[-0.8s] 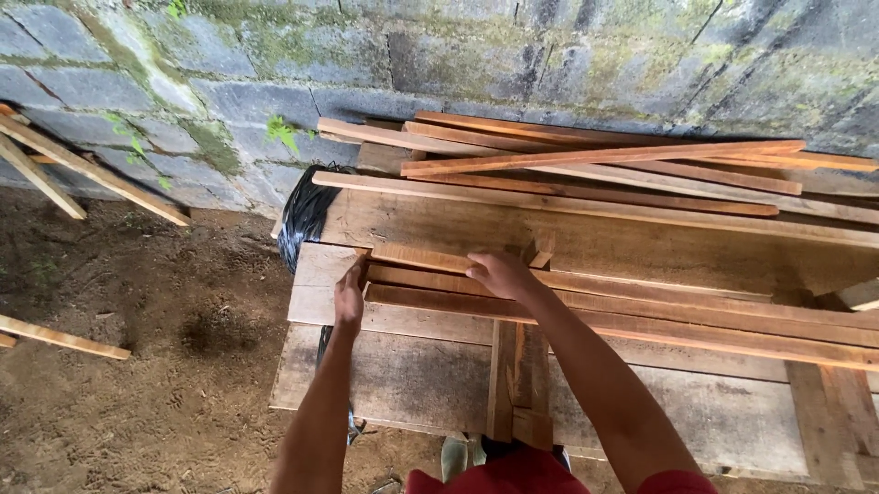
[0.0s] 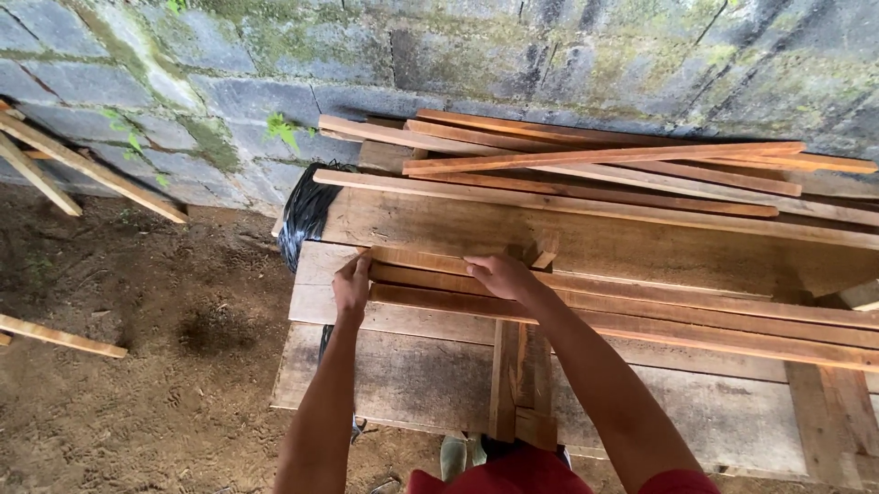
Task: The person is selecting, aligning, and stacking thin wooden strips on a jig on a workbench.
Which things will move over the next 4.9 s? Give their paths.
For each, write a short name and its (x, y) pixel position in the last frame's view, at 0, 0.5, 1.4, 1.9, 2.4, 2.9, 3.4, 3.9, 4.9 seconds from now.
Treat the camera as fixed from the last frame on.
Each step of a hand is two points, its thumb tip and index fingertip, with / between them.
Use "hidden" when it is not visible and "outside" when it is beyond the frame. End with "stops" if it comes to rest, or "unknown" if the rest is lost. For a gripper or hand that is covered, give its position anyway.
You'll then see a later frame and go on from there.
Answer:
left hand: (370, 252)/(368, 251) (369, 250)/(369, 244) (362, 279)/(363, 244) (361, 275)/(363, 246) (361, 259)/(372, 248) (372, 259)/(375, 256) (464, 293)/(461, 247) (462, 311)/(471, 249) (508, 317)/(519, 264)
right hand: (469, 271)/(462, 261) (464, 263)/(490, 270) (468, 261)/(488, 263) (470, 264)/(484, 267) (467, 267)/(491, 269) (464, 266)/(482, 265) (478, 267)/(483, 253) (542, 313)/(566, 264) (546, 320)/(566, 269)

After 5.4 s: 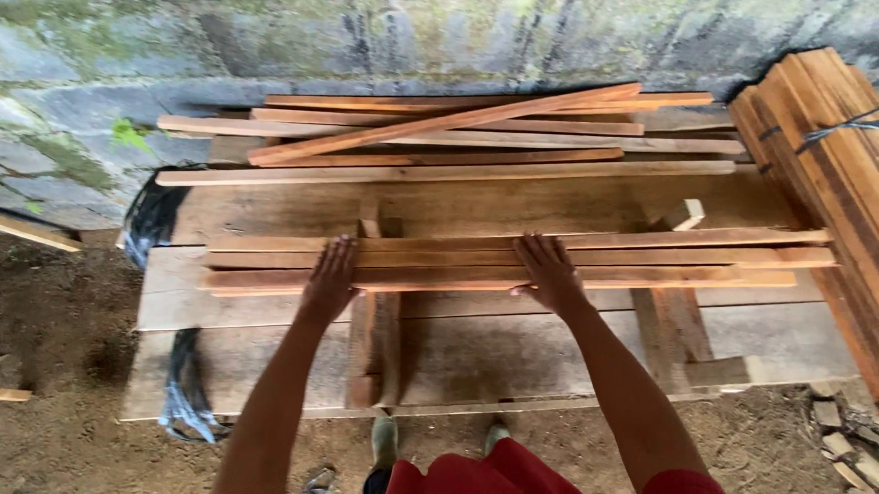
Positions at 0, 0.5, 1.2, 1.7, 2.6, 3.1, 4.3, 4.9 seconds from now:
pair of thin wooden strips: (481, 279) (481, 279) (481, 279) (481, 279) (480, 275) (477, 273) (493, 332) (473, 320)
left hand: (358, 292)/(356, 241) (446, 290)/(451, 231) (443, 293)/(454, 240) (445, 293)/(453, 235) (420, 269)/(415, 282) (419, 265)/(416, 279) (454, 344)/(446, 330) (402, 335)/(402, 316)
right hand: (513, 295)/(510, 243) (530, 291)/(523, 240) (560, 292)/(559, 242) (560, 289)/(557, 239) (635, 265)/(615, 284) (623, 258)/(620, 270) (619, 347)/(631, 325) (613, 334)/(613, 320)

